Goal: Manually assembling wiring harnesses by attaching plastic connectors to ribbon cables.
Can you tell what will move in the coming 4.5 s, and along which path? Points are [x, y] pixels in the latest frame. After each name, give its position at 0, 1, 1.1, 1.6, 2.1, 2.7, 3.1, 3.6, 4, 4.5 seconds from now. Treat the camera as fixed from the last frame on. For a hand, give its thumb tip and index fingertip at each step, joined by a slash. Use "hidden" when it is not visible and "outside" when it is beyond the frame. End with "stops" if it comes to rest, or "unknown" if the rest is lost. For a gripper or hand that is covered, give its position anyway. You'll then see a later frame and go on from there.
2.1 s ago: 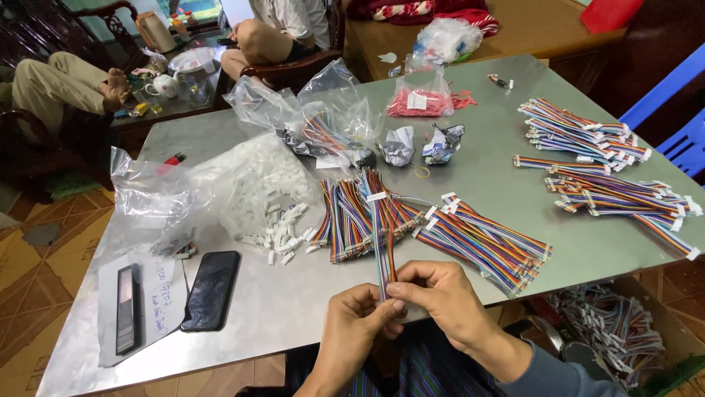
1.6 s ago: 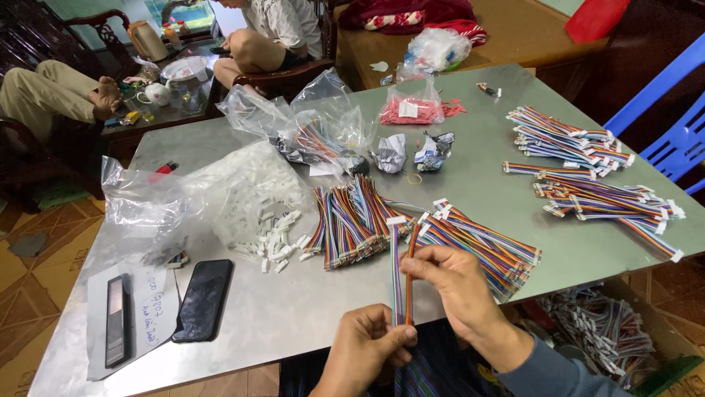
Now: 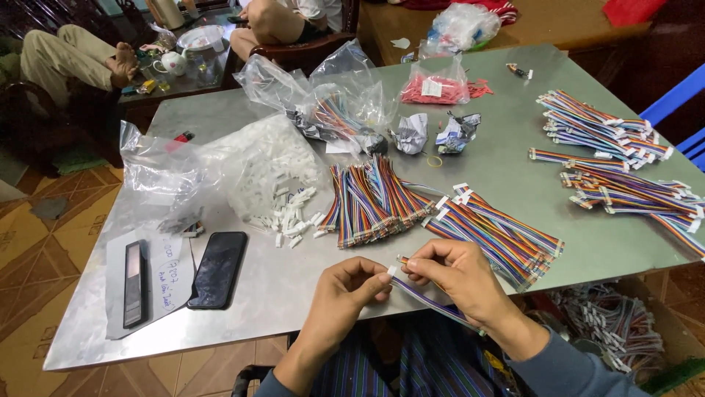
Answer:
rainbow ribbon cable: [437, 305] [435, 317] [435, 317] [444, 321] [443, 323] [426, 300] [422, 295] [423, 294] [414, 285] [402, 284]
left hand: [389, 275]/[389, 280] [386, 267]/[389, 262] [385, 267]/[388, 261] [389, 269]/[392, 263] [395, 274]/[394, 262] [391, 269]/[388, 261] [389, 269]/[390, 261] [391, 270]/[391, 262] [392, 267]/[395, 256] [384, 258]/[385, 279]
right hand: [407, 263]/[405, 269] [403, 271]/[399, 275] [402, 271]/[399, 275] [404, 269]/[405, 278] [407, 268]/[410, 280] [400, 271]/[396, 278] [399, 271]/[397, 279] [400, 268]/[401, 278] [399, 267]/[399, 277] [395, 272]/[397, 286]

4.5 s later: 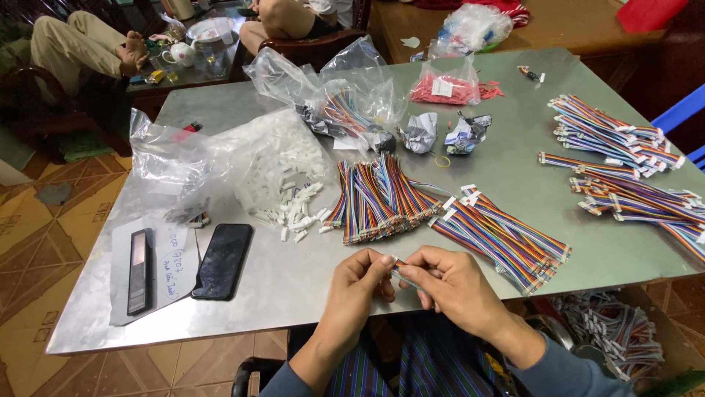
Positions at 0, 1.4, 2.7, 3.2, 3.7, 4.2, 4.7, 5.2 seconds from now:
rainbow ribbon cable: [410, 282] [449, 271] [486, 248] stops
rainbow ribbon cable: hidden hidden [415, 195] [402, 228] [411, 247] [422, 248] [438, 263] [443, 287]
left hand: [390, 256]/[390, 277] [370, 244]/[378, 248] [385, 252]/[393, 254] [400, 285]/[401, 289] [404, 286]/[403, 299] [409, 297]/[408, 306] [420, 307]/[417, 316] [422, 329]/[421, 322]
right hand: [401, 270]/[403, 285] [430, 246]/[431, 258] [413, 245]/[412, 245] [403, 280]/[409, 283] [408, 283]/[408, 284] [400, 286]/[400, 288] [420, 260]/[425, 261] [432, 249]/[446, 258]

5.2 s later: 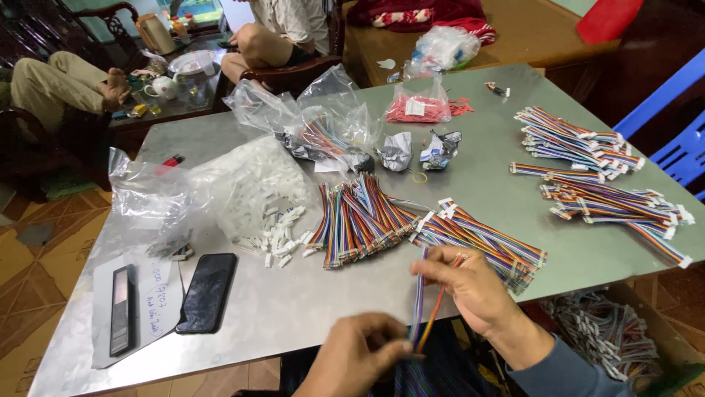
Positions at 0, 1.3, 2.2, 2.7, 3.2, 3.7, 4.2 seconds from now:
rainbow ribbon cable: [426, 303] [427, 325] [429, 323] [428, 323] [429, 325] [432, 323] [437, 329]
white plastic connector: hidden hidden [367, 283] [378, 289] stops
left hand: [409, 348]/[408, 340] [316, 276]/[307, 266] [365, 280]/[373, 279] [377, 286]/[383, 279] [377, 287]/[383, 280] [379, 289]/[385, 282] [379, 298]/[383, 284]
right hand: [413, 267]/[427, 274] [389, 298]/[393, 301] [391, 298]/[389, 306] [391, 302]/[398, 312] [390, 302]/[405, 314] [390, 303]/[409, 317] [389, 305]/[416, 313]

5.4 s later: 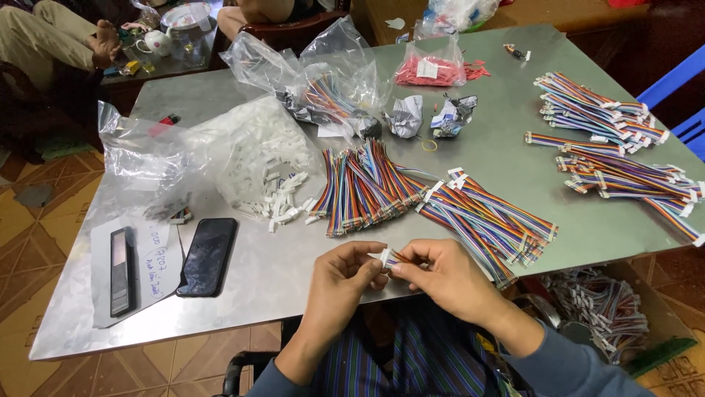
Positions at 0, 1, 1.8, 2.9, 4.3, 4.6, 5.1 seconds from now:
rainbow ribbon cable: [410, 265] [397, 266] [387, 229] [428, 311] [438, 305] [435, 316] [435, 317]
white plastic connector: [384, 257] [387, 252] [373, 175] [378, 263] stops
left hand: [381, 260]/[386, 249] [386, 252]/[387, 263] [405, 279]/[397, 288] [397, 271]/[375, 245] [381, 262]/[384, 254] stops
right hand: [391, 268]/[392, 277] [389, 264]/[390, 275] [390, 271]/[401, 279] [399, 264]/[408, 274] [401, 259]/[399, 266] [398, 264]/[394, 270] [395, 267]/[394, 275]

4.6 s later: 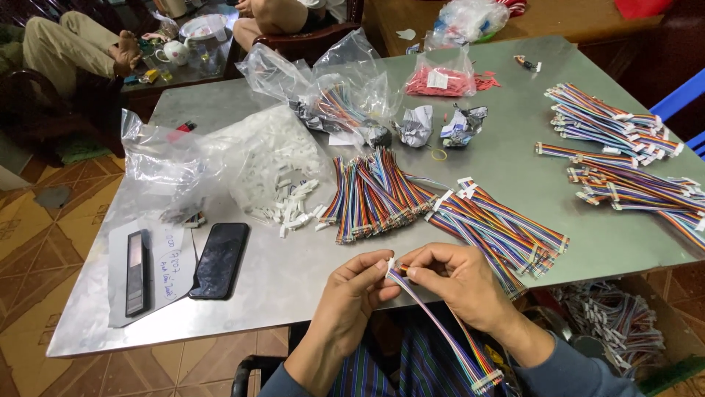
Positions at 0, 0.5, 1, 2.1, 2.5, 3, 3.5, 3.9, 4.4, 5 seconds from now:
rainbow ribbon cable: [445, 324] [445, 325] [446, 323] [455, 325] [448, 321] [431, 293] [430, 295] [427, 291] [418, 286] [432, 305]
left hand: [387, 265]/[392, 256] [389, 264]/[393, 257] [391, 265]/[395, 258] [400, 275]/[402, 264] [399, 272]/[400, 261] [394, 269]/[394, 257] [397, 269]/[397, 259] [396, 270]/[397, 259] [392, 259]/[398, 274] [385, 252]/[383, 280]
right hand: [408, 271]/[405, 276] [405, 274]/[405, 281] [408, 272]/[408, 282] [413, 271]/[421, 284] [412, 271]/[414, 285] [407, 265]/[409, 274] [405, 271]/[411, 282] [405, 268]/[406, 278] [401, 271]/[399, 280] [396, 280]/[397, 287]

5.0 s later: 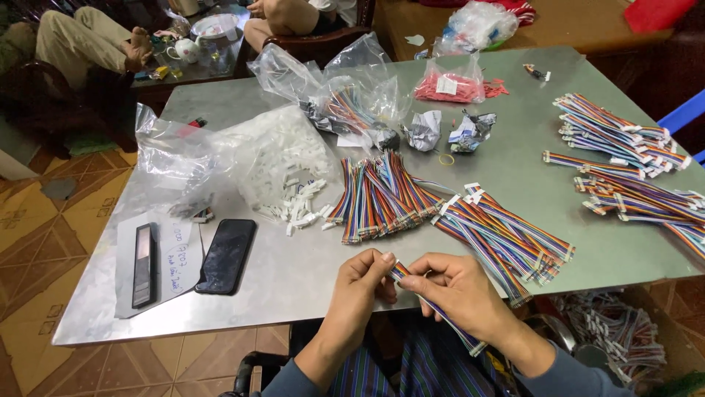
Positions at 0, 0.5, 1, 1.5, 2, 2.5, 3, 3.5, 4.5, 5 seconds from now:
rainbow ribbon cable: [437, 308] [437, 313] [434, 311] [425, 313] [448, 282] [469, 268] [492, 254] [488, 243] stops
white plastic connector: [392, 265] [393, 262] [392, 260] [391, 260] [411, 230] [436, 213] [448, 205] [450, 202] hidden hidden
rainbow ribbon cable: hidden hidden hidden hidden hidden hidden [357, 197] [360, 209] [411, 246] [411, 246]
left hand: [392, 253]/[390, 281] [391, 252]/[385, 280] [389, 252]/[387, 280] [387, 251]/[383, 279] [360, 239]/[362, 245] [356, 237]/[346, 219] [343, 221]/[347, 233] [335, 235]/[326, 239] [392, 298]/[403, 271] [409, 293]/[404, 301]
right hand: [402, 282]/[403, 288] [402, 281]/[408, 293] [398, 287]/[403, 293] [401, 292]/[409, 308] [426, 260]/[434, 281] [446, 246]/[455, 266] [476, 220]/[485, 203] [406, 263]/[403, 263] [404, 246]/[412, 261] [402, 272]/[413, 283]

